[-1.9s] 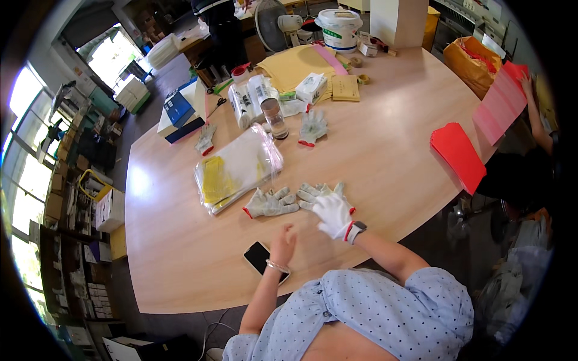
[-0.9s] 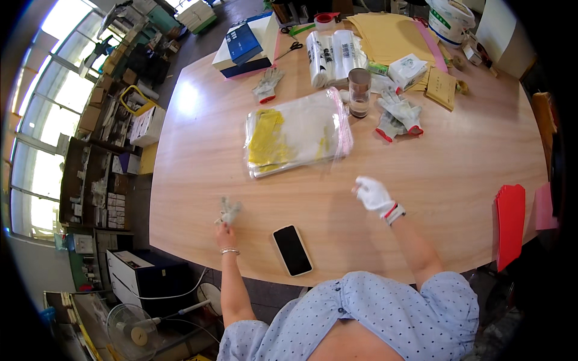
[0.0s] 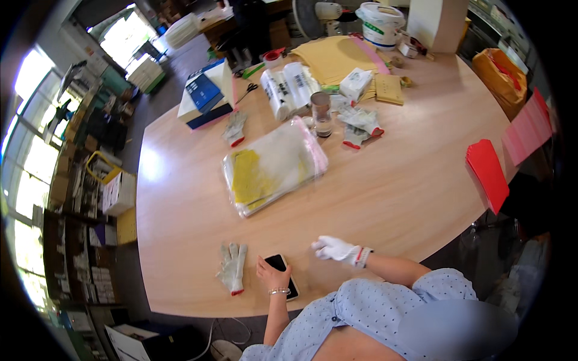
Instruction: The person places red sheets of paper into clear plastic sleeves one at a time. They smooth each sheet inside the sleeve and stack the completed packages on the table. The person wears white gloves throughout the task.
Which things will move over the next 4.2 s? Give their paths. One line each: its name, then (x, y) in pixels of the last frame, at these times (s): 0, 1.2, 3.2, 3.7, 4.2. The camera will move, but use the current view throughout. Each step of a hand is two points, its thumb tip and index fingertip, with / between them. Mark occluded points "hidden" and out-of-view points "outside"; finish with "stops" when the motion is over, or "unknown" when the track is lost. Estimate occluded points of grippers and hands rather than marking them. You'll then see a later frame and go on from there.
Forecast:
black smartphone: (280, 275) (353, 121) stops
left hand: (289, 267)/(258, 256) (322, 178)/(316, 167) (294, 172)/(288, 171) stops
right hand: (318, 252)/(318, 251) (389, 200)/(392, 202) (318, 167)/(316, 163) (319, 150)/(317, 143) (319, 167)/(310, 157)

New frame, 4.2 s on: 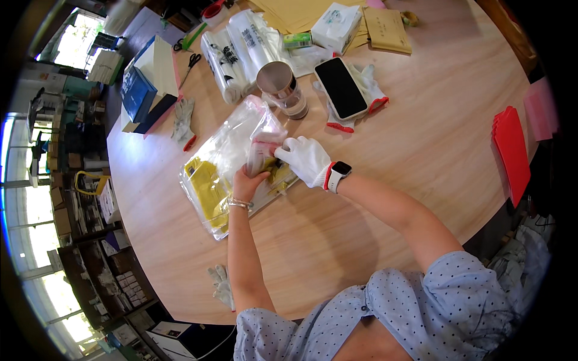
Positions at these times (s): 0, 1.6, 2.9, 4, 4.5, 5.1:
stack of clear plastic sleeves with yellow print: (233, 165) (289, 233) (291, 266) stops
stack of red paper sheets: (511, 152) (511, 152) (511, 152) (511, 152) (504, 147) (493, 154)
left hand: (266, 172)/(258, 165) (289, 273)/(297, 269) (293, 280)/(293, 277) (313, 289)/(305, 276) (459, 221)/(457, 206) (487, 178)/(478, 174)
right hand: (298, 162)/(283, 152) (344, 183)/(322, 198) (339, 265)/(338, 259) (474, 230)/(472, 222) (522, 145)/(526, 142) (507, 142)/(506, 134)

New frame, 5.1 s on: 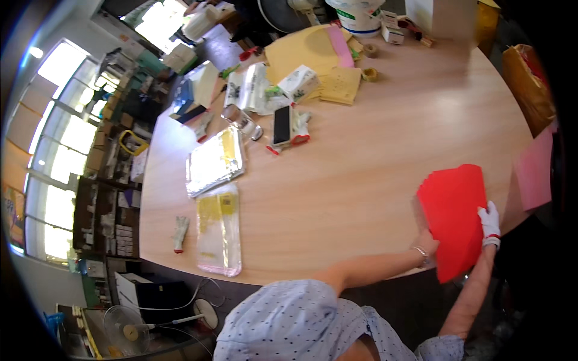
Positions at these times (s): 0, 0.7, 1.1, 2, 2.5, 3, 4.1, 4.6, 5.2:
stack of red paper sheets: (453, 218) (348, 234) (337, 220) (305, 243) stops
red stool with chrome base: hidden hidden hidden (268, 360) (268, 347) hidden hidden hidden hidden
left hand: (435, 240)/(427, 234) (327, 245)/(327, 239) (205, 263)/(202, 251) (278, 338)/(277, 328) (270, 338)/(272, 331) (243, 331)/(243, 327) (209, 269)/(196, 251) (213, 268)/(198, 250) (181, 268)/(168, 260)
right hand: (480, 208)/(483, 200) (369, 230)/(378, 233) (361, 217)/(373, 213) (359, 240)/(378, 236) (416, 315)/(424, 313) (394, 340)/(391, 342) (360, 247)/(363, 245) (341, 313)/(343, 309) (319, 304)/(320, 299)

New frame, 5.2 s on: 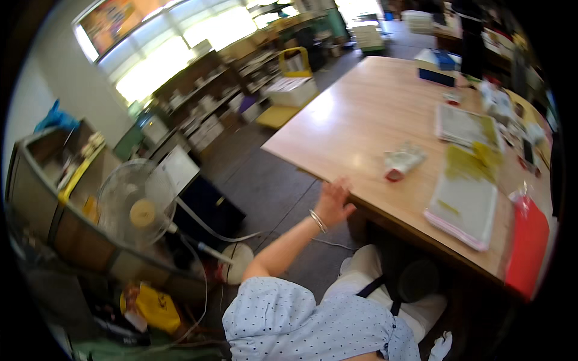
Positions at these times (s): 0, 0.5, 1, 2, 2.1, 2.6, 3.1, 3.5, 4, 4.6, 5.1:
left hand: (349, 208)/(345, 183) (157, 176)/(155, 171) (146, 183)/(145, 180) (367, 205)/(369, 189) (375, 202)/(375, 185) (386, 201)/(384, 179) (398, 213)/(397, 190) (397, 213)/(399, 193) (399, 213)/(399, 195) (404, 211)/(403, 191) (404, 209)/(403, 190)
right hand: (441, 340)/(444, 335) (432, 297)/(431, 290) (432, 289)/(430, 284) (411, 348)/(411, 349) outside outside outside outside outside outside (485, 313)/(482, 318)

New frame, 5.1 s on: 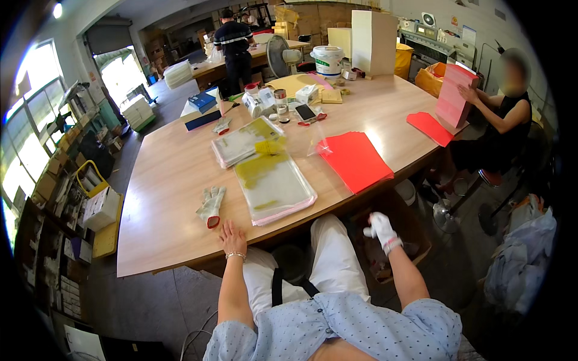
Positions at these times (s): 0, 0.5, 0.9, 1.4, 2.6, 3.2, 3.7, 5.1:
single red paper sheet: hidden hidden hidden hidden (355, 159) (356, 168) (360, 182) (323, 220)
single clear plastic sleeve with yellow print: (293, 146) (294, 145) (287, 165) (279, 183) stops
left hand: (245, 230)/(233, 219) (264, 217)/(254, 202) (267, 211)/(264, 201) (277, 229)/(275, 222) (279, 222)/(280, 216) (277, 218)/(278, 214) (277, 213)/(276, 210) (283, 218)/(282, 213)
right hand: (373, 219)/(375, 223) (324, 140)/(334, 136) (293, 190)/(293, 188) (295, 219)/(292, 209) (362, 200)/(364, 190) (371, 210)/(374, 203) (390, 204)/(387, 198) (359, 241)/(355, 238)

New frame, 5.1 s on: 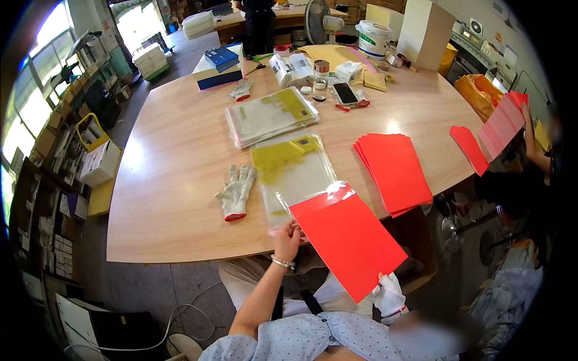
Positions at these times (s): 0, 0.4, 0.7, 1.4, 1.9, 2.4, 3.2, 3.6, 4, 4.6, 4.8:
single red paper sheet: (347, 240) (337, 246) (314, 201) (300, 207) (299, 205) (314, 201) (312, 205) (312, 203) (311, 206) (204, 202) (195, 221)
single clear plastic sleeve with yellow print: (300, 183) (312, 210) (312, 199) (300, 210) (300, 209) (315, 205) (313, 208) (313, 206) (311, 206) (204, 202) (195, 221)
brown cardboard box with scraps: (414, 248) (414, 248) (414, 248) (399, 260) (389, 271) (397, 266) stops
left hand: (299, 226)/(298, 219) (333, 260)/(333, 254) (327, 260)/(325, 252) (275, 269)/(278, 265) (274, 265)/(277, 261) (287, 259)/(294, 258) (285, 261)/(295, 266) (290, 263)/(288, 259) (280, 252)/(277, 255) (182, 260)/(176, 250) (173, 258)/(163, 249)
right hand: (381, 275)/(378, 269) (363, 281)/(357, 277) (340, 243)/(334, 243) (365, 284)/(367, 285) (350, 303)/(351, 304) (334, 257)/(337, 254) (411, 268)/(411, 267) (361, 243)/(360, 238) (354, 230)/(361, 233) (256, 250)/(252, 242) (224, 254)/(225, 246)

